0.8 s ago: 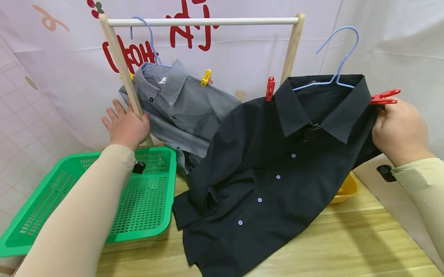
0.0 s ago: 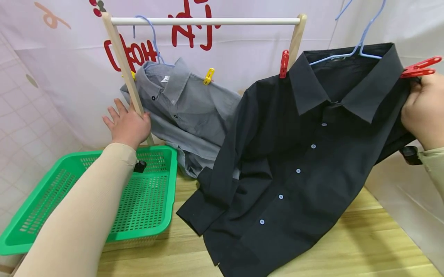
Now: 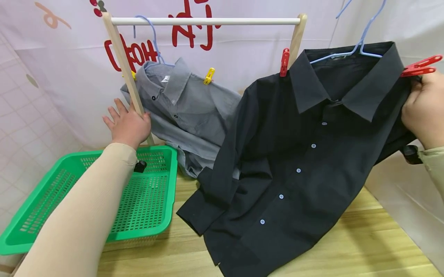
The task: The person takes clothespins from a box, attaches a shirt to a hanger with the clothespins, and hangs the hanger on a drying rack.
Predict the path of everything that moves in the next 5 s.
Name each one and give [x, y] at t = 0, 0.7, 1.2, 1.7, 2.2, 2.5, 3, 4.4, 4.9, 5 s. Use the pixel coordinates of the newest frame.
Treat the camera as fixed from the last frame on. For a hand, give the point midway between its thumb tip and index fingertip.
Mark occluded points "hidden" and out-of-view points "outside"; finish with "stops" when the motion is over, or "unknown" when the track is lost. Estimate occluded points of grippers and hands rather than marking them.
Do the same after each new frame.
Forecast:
black shirt on a blue hanger with red clothespins: [302, 159] [298, 148] [278, 151] [267, 150] [256, 149] [254, 148] [251, 150] stops
right hand: [422, 75] [410, 61] [363, 65] [343, 56] [325, 53] [317, 53] [305, 58] [299, 71] unknown

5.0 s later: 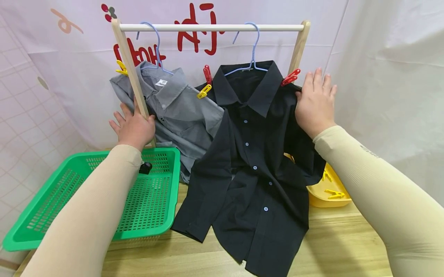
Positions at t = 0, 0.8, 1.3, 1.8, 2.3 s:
black shirt on a blue hanger with red clothespins: [250, 156] [255, 155] [259, 154] stops
right hand: [305, 79] [318, 101] [330, 107] [331, 99] [330, 95]

